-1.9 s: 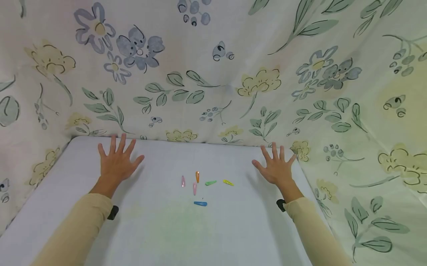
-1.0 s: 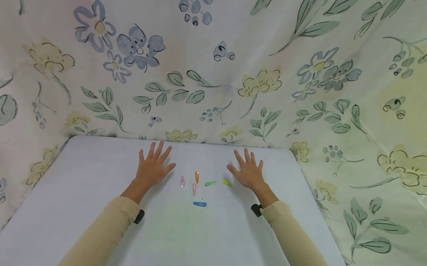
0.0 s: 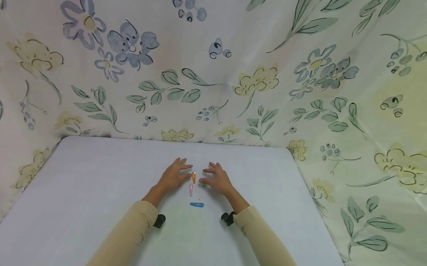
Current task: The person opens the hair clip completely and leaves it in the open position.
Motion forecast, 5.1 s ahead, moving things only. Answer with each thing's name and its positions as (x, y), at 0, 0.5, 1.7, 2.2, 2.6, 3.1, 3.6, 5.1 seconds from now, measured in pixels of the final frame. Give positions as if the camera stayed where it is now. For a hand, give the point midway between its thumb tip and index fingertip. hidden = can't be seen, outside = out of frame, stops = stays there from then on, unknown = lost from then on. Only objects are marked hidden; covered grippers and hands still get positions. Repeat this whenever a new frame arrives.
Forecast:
orange hair clip: (193, 178) (194, 177) (193, 176) (196, 172) (197, 167) (198, 164) (199, 164) (198, 174)
left hand: (190, 172) (194, 175) (188, 176) (191, 173) (193, 168) (194, 163) (195, 163) (193, 175)
right hand: (200, 176) (195, 179) (196, 177) (199, 173) (202, 167) (203, 164) (204, 163) (202, 173)

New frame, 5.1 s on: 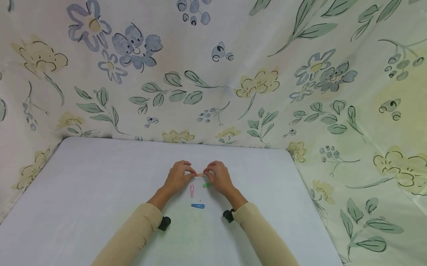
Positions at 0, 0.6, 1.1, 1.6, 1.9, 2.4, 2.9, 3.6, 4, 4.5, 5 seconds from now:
pink hair clip: (180, 185) (180, 185) (180, 185) (180, 185) (182, 185) (184, 186) (183, 186) (183, 184) (188, 178) (193, 169) (195, 168)
left hand: (194, 176) (191, 178) (183, 177) (179, 181) (179, 183) (178, 183) (178, 183) (177, 183) (182, 179) (188, 170) (191, 167)
right hand: (203, 174) (201, 178) (203, 176) (196, 178) (197, 178) (187, 186) (184, 188) (186, 186) (193, 177) (198, 169) (200, 166)

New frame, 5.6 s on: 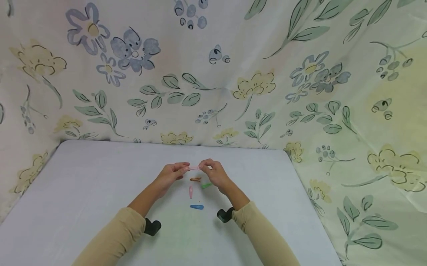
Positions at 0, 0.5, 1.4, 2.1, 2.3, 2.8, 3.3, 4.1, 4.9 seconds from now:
pink hair clip: (193, 168) (190, 174) (187, 182) stops
pink hair clip: (191, 192) (191, 192) (191, 192) (191, 192) (191, 192) (193, 191) (191, 189) (194, 176) (195, 173)
left hand: (188, 168) (184, 174) (180, 180) (187, 189) (188, 191) (189, 193) (187, 192) (189, 176) (189, 172)
right hand: (199, 167) (194, 175) (191, 183) (189, 188) (188, 187) (192, 188) (195, 188) (198, 178) (199, 174)

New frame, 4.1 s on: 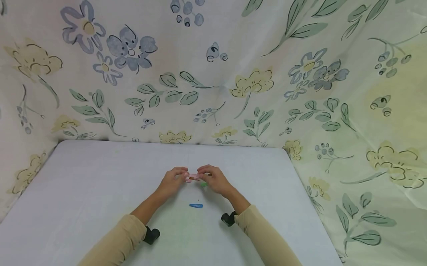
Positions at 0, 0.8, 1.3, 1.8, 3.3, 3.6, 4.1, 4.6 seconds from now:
left hand: (187, 175) (188, 171) (188, 171) (187, 179) (196, 186) (200, 186) stops
right hand: (197, 177) (198, 173) (197, 172) (196, 178) (209, 181) stops

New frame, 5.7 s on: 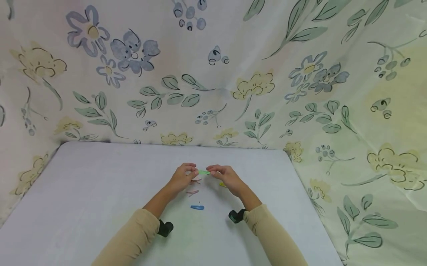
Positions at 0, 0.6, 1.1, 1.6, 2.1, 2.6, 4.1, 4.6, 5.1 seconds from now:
green hair clip: (204, 172) (204, 174) (204, 175) (204, 180) (203, 184) stops
left hand: (198, 173) (198, 175) (199, 177) (198, 182) (197, 185) (196, 186) (191, 207) (191, 207) (190, 204)
right hand: (208, 174) (208, 175) (209, 176) (209, 182) (208, 184) (207, 185) (202, 208) (201, 211) (202, 205)

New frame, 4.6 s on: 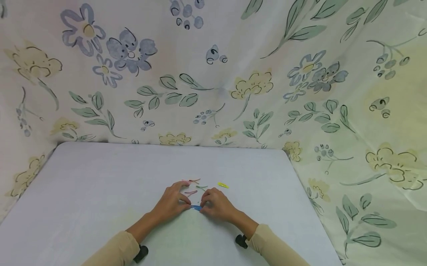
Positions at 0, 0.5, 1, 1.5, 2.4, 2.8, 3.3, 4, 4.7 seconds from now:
blue hair clip: (197, 208) (195, 202) (198, 193) (200, 189) (201, 189) (201, 188) (201, 188) (201, 190) (200, 197)
left hand: (189, 208) (189, 204) (192, 194) (193, 190) (194, 189) (195, 189) (195, 189) (194, 192) (194, 198)
right hand: (200, 211) (200, 205) (202, 195) (203, 191) (204, 190) (206, 190) (205, 189) (205, 191) (204, 197)

